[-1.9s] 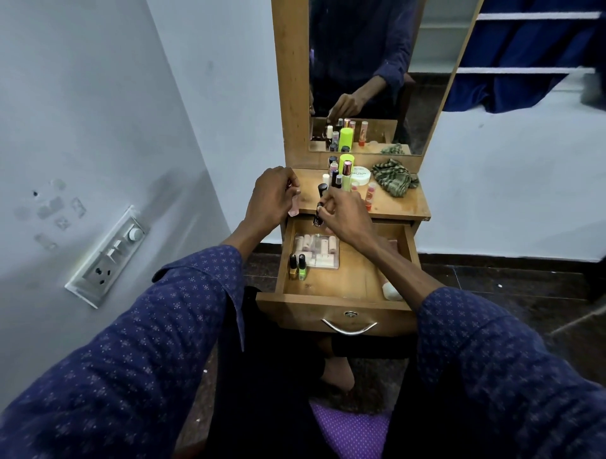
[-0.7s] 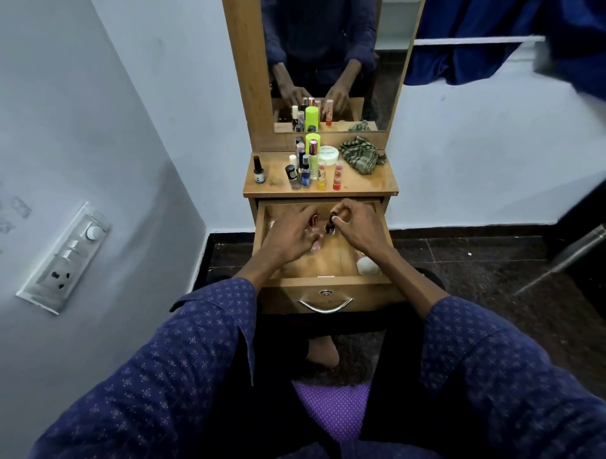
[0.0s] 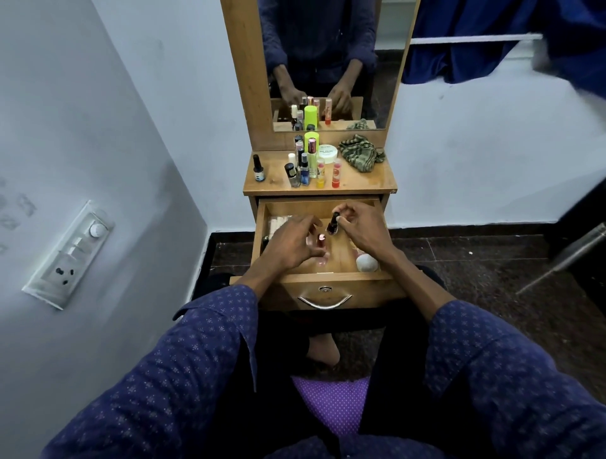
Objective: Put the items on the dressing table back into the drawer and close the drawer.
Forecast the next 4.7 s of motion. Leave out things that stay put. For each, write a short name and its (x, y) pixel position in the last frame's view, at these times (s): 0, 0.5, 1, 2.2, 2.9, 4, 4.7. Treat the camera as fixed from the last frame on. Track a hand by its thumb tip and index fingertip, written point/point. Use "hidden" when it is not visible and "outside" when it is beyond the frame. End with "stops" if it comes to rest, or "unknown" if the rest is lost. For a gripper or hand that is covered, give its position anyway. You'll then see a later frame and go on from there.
dark nail polish with black cap: (333, 224) (292, 222) (282, 243) (266, 262) stops
pale-labelled nail polish with black cap: (259, 169) (259, 169) (259, 169) (259, 169) (257, 169) (256, 170) (272, 185)
beige nail polish with tall black cap: (300, 154) (300, 154) (300, 154) (300, 154) (300, 154) (294, 147) (282, 156)
left hand: (329, 254)/(319, 227) (269, 216)/(270, 217) (261, 231)/(267, 228) (267, 257)/(265, 246) (263, 173)/(256, 160) (248, 160)/(250, 160) (266, 179)/(269, 175)
right hand: (339, 219)/(335, 215) (294, 212)/(295, 210) (283, 240)/(275, 237) (282, 258)/(274, 252) (307, 163)/(307, 162) (297, 143)/(294, 135) (292, 147)/(282, 138)

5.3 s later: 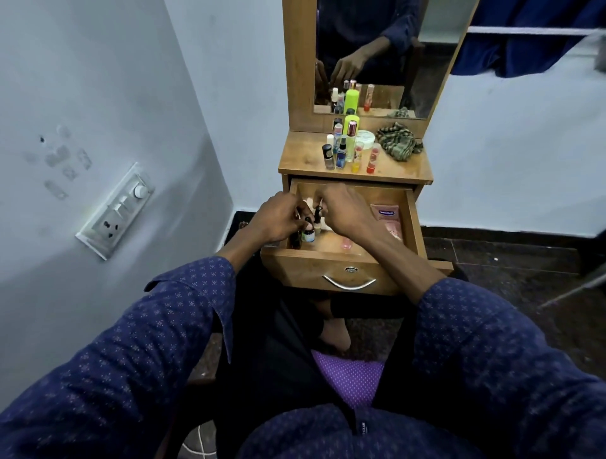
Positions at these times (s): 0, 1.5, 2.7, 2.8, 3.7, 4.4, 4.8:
pale-labelled nail polish with black cap: (309, 231) (335, 240) (338, 237) (338, 237) (336, 239) (315, 240) (313, 241)
dark nail polish with white cap: (330, 142) (330, 142) (327, 143) (326, 145) (308, 205) (304, 231) (303, 232)
left hand: (309, 228)/(309, 222) (337, 240)/(336, 234) (323, 137)/(332, 137) (317, 138)/(324, 135) (299, 193)/(305, 195) (303, 233)/(302, 230) (302, 235)/(303, 231)
right hand: (336, 208)/(323, 206) (353, 202)/(343, 203) (339, 217)/(343, 212) (340, 218)/(344, 213) (337, 236)/(338, 227) (328, 234)/(323, 232) (326, 241)/(327, 233)

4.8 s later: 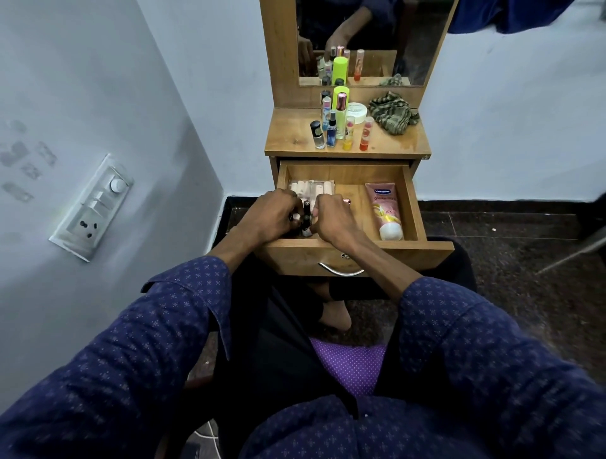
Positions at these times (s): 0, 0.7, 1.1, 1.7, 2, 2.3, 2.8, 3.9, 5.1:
grey glitter nail polish with wide black cap: (317, 134) (317, 134) (317, 134) (317, 134) (317, 134) (319, 135) (315, 154) (287, 224) hidden
left hand: (295, 222)/(295, 217) (294, 223)/(297, 218) (294, 222)/(297, 217) (313, 162)/(300, 171) (312, 128)/(303, 108) (317, 132)/(317, 122) (315, 151)/(308, 149) (284, 230)/(295, 226) (311, 110)/(312, 103)
right hand: (320, 226)/(321, 217) (316, 235)/(314, 230) (317, 231)/(314, 228) (334, 184)/(328, 180) (346, 143)/(343, 138) (345, 166)/(348, 165) (331, 181)/(332, 176) (321, 231)/(315, 232) (363, 97)/(364, 99)

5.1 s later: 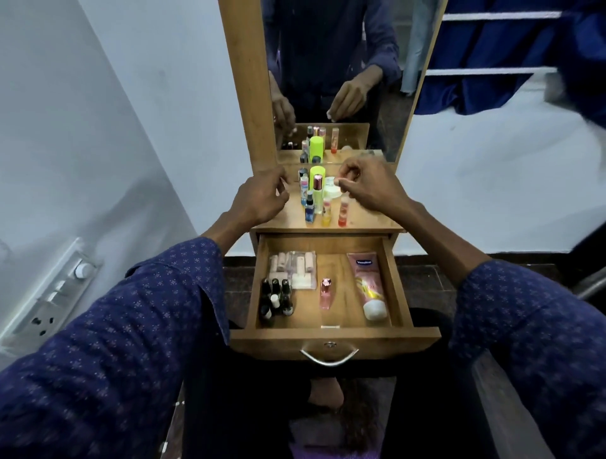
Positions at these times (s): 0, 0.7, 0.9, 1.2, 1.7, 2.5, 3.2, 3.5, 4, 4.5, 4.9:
clear nail polish with black cap: (303, 164) (304, 168) (300, 168) (291, 166) (307, 206) (274, 305) (274, 311) stops
clear nail polish with dark cap: (316, 162) (320, 160) (321, 160) (328, 156) (325, 185) (289, 310) stops
left hand: (289, 191)/(290, 184) (301, 174)/(308, 165) (295, 174)/(302, 169) (286, 167)/(292, 156) (305, 195)/(298, 190) (275, 319)/(274, 309) (275, 321)/(277, 310) (277, 321)/(276, 308) (284, 298)/(285, 291) (307, 221)/(305, 207) (332, 200)/(327, 187)
right hand: (338, 181)/(340, 182) (321, 166)/(312, 164) (324, 169)/(321, 166) (333, 155)/(328, 146) (329, 175)/(333, 168) (292, 309)/(299, 295) (298, 305)/(300, 307) (291, 307)/(294, 301) (308, 280)/(299, 283) (341, 212)/(341, 206) (345, 206)/(347, 191)

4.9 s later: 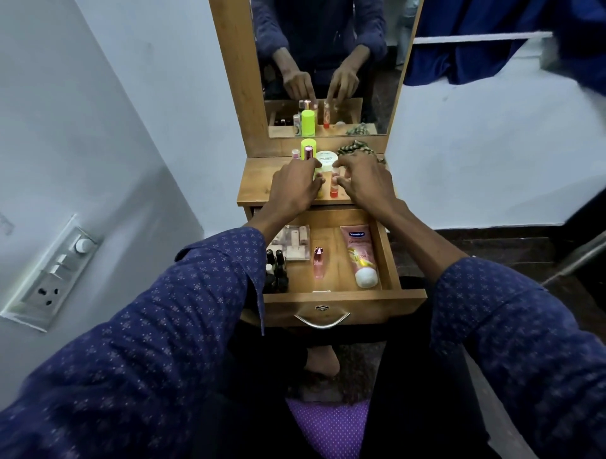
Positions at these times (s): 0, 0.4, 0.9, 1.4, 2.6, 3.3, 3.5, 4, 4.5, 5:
yellow lip balm tube: (321, 187) (324, 190) (290, 254) (271, 275) hidden (256, 288) stops
red lip balm tube: (334, 185) (334, 187) (302, 254) (290, 277) hidden (265, 287) stops
light blue tube with pink cap: (295, 155) (295, 155) (295, 155) (295, 155) (295, 155) (295, 155) (295, 155) (295, 155) (294, 173) (289, 230)
small blue spray bottle: (302, 182) (302, 182) (302, 182) (302, 182) (302, 182) (302, 182) (302, 182) (302, 182) (301, 188) (297, 236)
left hand: (322, 172)/(318, 159) (327, 182)/(320, 177) (284, 249)/(284, 241) (265, 272)/(268, 262) (268, 286)/(269, 280) (289, 236)/(282, 243) (287, 201)/(287, 203) (294, 159)/(292, 143) (290, 159)/(287, 160) (286, 218)/(286, 213)
right hand: (335, 178)/(337, 163) (335, 181)/(338, 178) (298, 250)/(304, 243) (287, 280)/(295, 272) (296, 272)/(293, 274) (302, 240)/(294, 240) (311, 202)/(307, 199) (300, 170)/(301, 153) (300, 176)/(302, 171) (301, 223)/(300, 219)

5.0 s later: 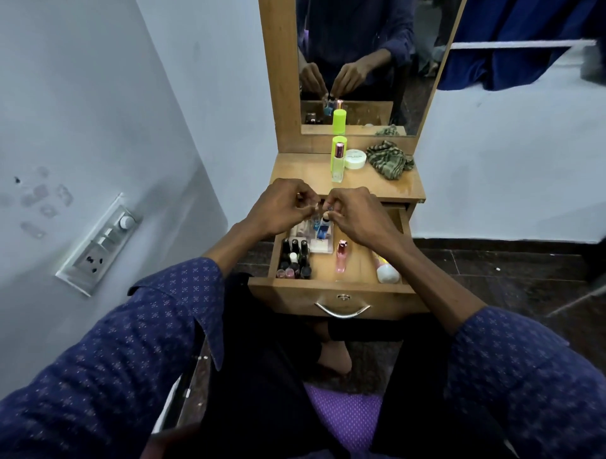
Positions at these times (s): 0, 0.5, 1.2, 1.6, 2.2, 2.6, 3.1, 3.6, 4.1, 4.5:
pink bottle with metallic cap: (342, 256) (342, 256) (342, 256) (342, 256) (342, 256) (342, 256) (342, 256) (341, 257) (340, 258) (317, 260)
light blue tube with pink cap: (315, 221) (311, 268) (309, 266) (302, 272) (298, 275) stops
small blue spray bottle: (323, 228) (324, 270) (319, 272) (317, 274) (309, 275) stops
left hand: (314, 209)/(314, 205) (308, 262)/(311, 257) (306, 257)/(308, 251) (299, 267)/(305, 262) (293, 277)/(305, 273) (292, 278)/(303, 274) (291, 267)/(299, 264) (301, 263)/(305, 260) (303, 245)/(303, 235) (304, 246)/(304, 237)
right hand: (328, 215)/(327, 211) (327, 263)/(326, 258) (321, 267)/(319, 264) (320, 272)/(318, 267) (316, 275)/(312, 271) (326, 275)/(313, 275) (323, 269)/(316, 273) (330, 260)/(318, 264) (340, 273)/(344, 246) (324, 272)/(320, 251)

